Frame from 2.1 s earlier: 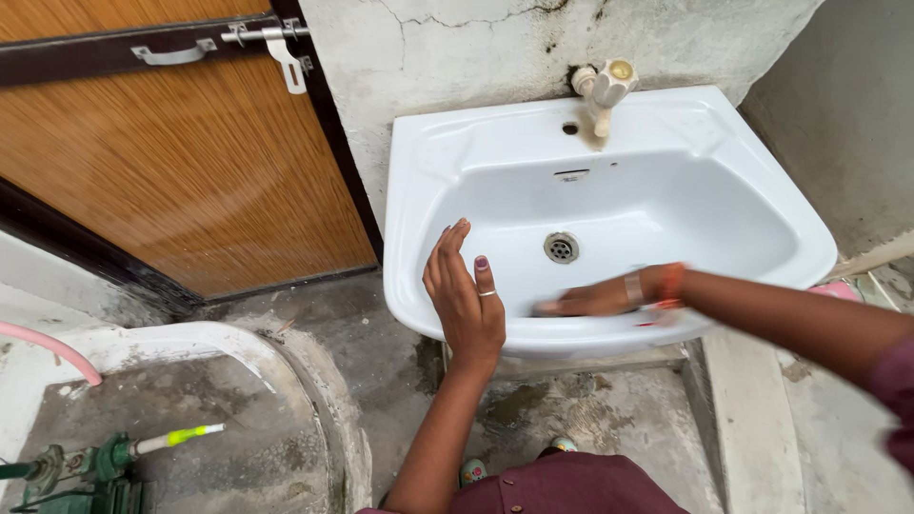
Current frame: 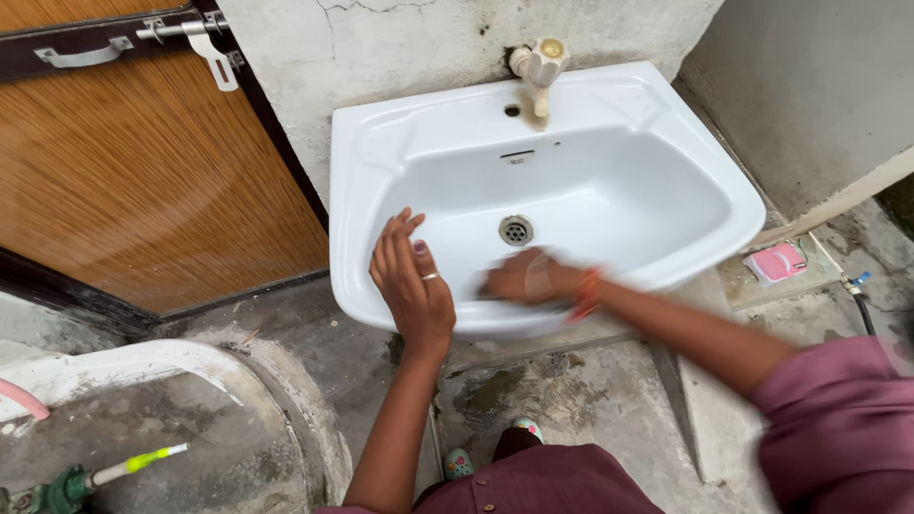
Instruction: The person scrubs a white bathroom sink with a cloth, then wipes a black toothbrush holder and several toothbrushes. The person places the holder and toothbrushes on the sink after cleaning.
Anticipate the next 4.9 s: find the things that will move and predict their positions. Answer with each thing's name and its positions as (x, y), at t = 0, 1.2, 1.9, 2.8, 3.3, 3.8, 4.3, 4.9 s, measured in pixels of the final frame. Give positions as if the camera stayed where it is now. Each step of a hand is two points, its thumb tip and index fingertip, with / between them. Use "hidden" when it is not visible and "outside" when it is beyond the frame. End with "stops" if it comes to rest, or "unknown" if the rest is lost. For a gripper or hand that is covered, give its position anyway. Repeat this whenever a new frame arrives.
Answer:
grey striped cloth: (490, 286) (623, 295) (541, 308) (682, 108) (700, 114) (745, 233) (662, 299) (427, 277)
left hand: (411, 245)/(419, 221) (420, 242)/(453, 229) (518, 235)/(522, 222) (605, 232)/(573, 240) (617, 233)/(585, 242) (616, 228)/(586, 237) (628, 227)/(601, 219) (421, 383)/(413, 343)
right hand: (492, 288)/(498, 291) (628, 314)/(624, 299) (539, 344)/(537, 326) (694, 113)/(685, 107) (699, 135)/(706, 105) (744, 179)/(708, 203) (700, 282)/(651, 295) (442, 310)/(432, 272)

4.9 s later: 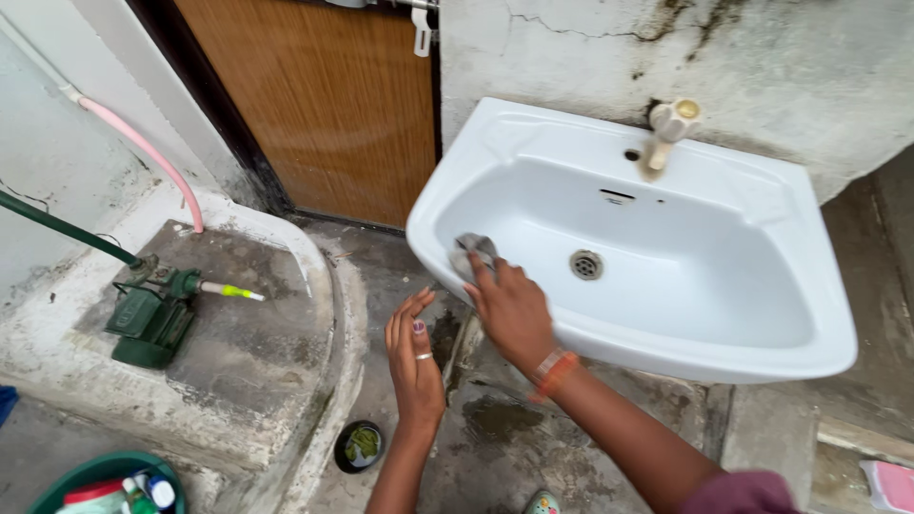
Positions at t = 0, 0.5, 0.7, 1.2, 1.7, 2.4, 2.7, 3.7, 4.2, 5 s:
grey striped cloth: (473, 256) (488, 245) (515, 258) (551, 113) (434, 203) (685, 374) (807, 408) outside outside outside
left hand: (418, 321)/(432, 296) (451, 209)/(425, 191) (451, 211)/(430, 191) (449, 212)/(434, 192) (433, 217)/(395, 185) (481, 368)/(474, 293) (500, 399)/(481, 336) outside/(372, 500) outside outside
right hand: (470, 286)/(479, 254) (467, 260)/(474, 256) (487, 259)/(495, 246) (548, 152)/(544, 115) (458, 223)/(434, 206) (729, 413)/(702, 405) (800, 440)/(816, 412) outside/(396, 505) outside outside/(252, 511)

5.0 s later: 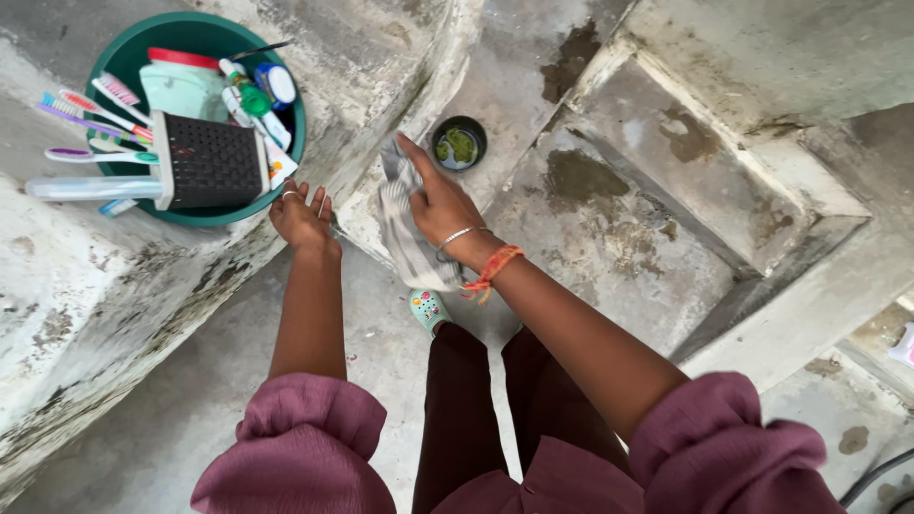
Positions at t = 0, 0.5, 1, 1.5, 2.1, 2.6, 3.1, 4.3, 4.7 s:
grey striped cloth: (408, 228) (345, 221) (372, 208) (424, 180) (454, 103) (482, 86) (437, 75) (446, 64) outside
green plastic tub of toiletries: (196, 120) (188, 97) (238, 71) (349, 21) outside outside outside stops
black toothbrush holder with white rim: (210, 161) (210, 142) (239, 126) (331, 76) outside outside outside outside outside
left hand: (289, 184)/(286, 188) (294, 187)/(272, 184) (312, 179)/(280, 184) (381, 143)/(352, 144) (418, 59)/(392, 58) (423, 48)/(397, 51) (407, 54)/(403, 53) outside outside
right hand: (413, 196)/(402, 143) (291, 138)/(318, 137) (337, 143)/(344, 142) (421, 121)/(421, 122) (460, 47)/(459, 54) (469, 37)/(478, 50) (423, 24)/(441, 36) outside outside

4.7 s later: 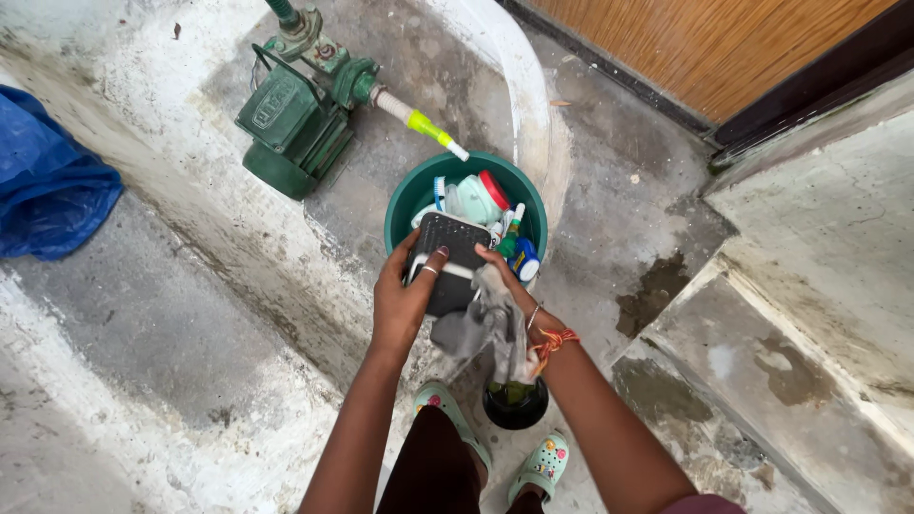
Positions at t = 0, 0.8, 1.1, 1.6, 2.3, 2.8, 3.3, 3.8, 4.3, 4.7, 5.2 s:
grey striped cloth: (488, 323) (542, 360) (657, 328) outside hidden outside outside outside outside outside outside
black toothbrush holder with white rim: (448, 260) (459, 279) (491, 277) (710, 387) outside outside outside outside outside outside outside
left hand: (439, 250)/(420, 231) (393, 263)/(399, 254) (468, 264)/(456, 281) outside/(825, 494) outside unknown
right hand: (493, 243)/(453, 264) (515, 292)/(495, 317) (738, 255)/(696, 264) outside unknown

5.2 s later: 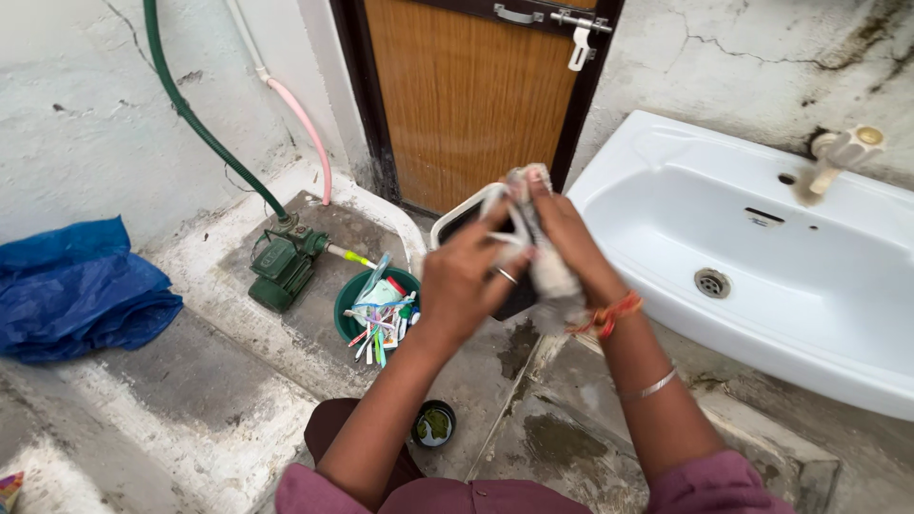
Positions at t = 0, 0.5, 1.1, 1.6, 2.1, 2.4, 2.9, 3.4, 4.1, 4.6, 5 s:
grey striped cloth: (546, 260) (544, 275) (534, 276) (540, 251) (498, 244) (548, 203) (505, 258) (571, 218) (469, 248) (467, 249) (559, 266)
black toothbrush holder with white rim: (490, 254) (488, 265) (477, 277) (483, 274) (452, 231) (451, 225) (458, 223) (450, 236) (427, 267) (440, 280) (489, 296)
left hand: (526, 252)/(509, 247) (523, 266)/(493, 263) (499, 266)/(467, 271) (460, 249)/(449, 254) (444, 209)/(432, 214) (420, 195)/(434, 217) (458, 208)/(449, 212) (457, 217)/(443, 232) (455, 271)/(448, 271) (468, 287)/(458, 283) (461, 289)/(447, 284)
right hand: (537, 179)/(504, 197) (517, 198)/(502, 217) (495, 195)/(479, 216) (497, 202)/(479, 186) (489, 233)/(501, 210) (543, 197)/(543, 176) (519, 202)/(511, 247) (626, 176)/(600, 172) (473, 268)/(469, 254) (478, 243)/(482, 235) (520, 241)/(499, 254)

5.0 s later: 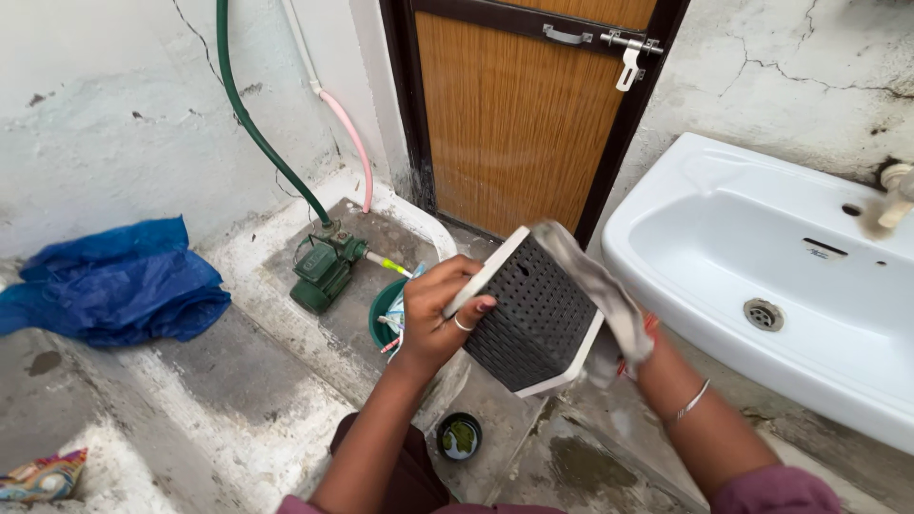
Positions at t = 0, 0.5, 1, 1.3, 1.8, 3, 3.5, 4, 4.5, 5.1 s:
grey striped cloth: (597, 288) (541, 291) (551, 298) (526, 294) (527, 290) (533, 344) (537, 275) (552, 277) (714, 379) (856, 356)
black toothbrush holder with white rim: (528, 314) (501, 297) (498, 273) (476, 269) (485, 283) (503, 263) (484, 271) (506, 295) (670, 332) (783, 272)
left hand: (502, 305)/(487, 298) (523, 275)/(496, 267) (540, 290)/(509, 291) (526, 288)/(495, 295) (506, 290)/(496, 301) (521, 268)/(484, 273) (521, 285)/(504, 304) (530, 290)/(516, 314) (624, 259)/(629, 280) (833, 294)/(801, 273)
right hand: (560, 260)/(536, 272) (514, 316)/(528, 236) (539, 237)/(520, 252) (532, 267)/(513, 236) (531, 263)/(523, 228) (584, 276)/(544, 292) (554, 286)/(527, 257) (567, 296)/(565, 259) (702, 287)/(662, 296) (836, 310)/(857, 268)

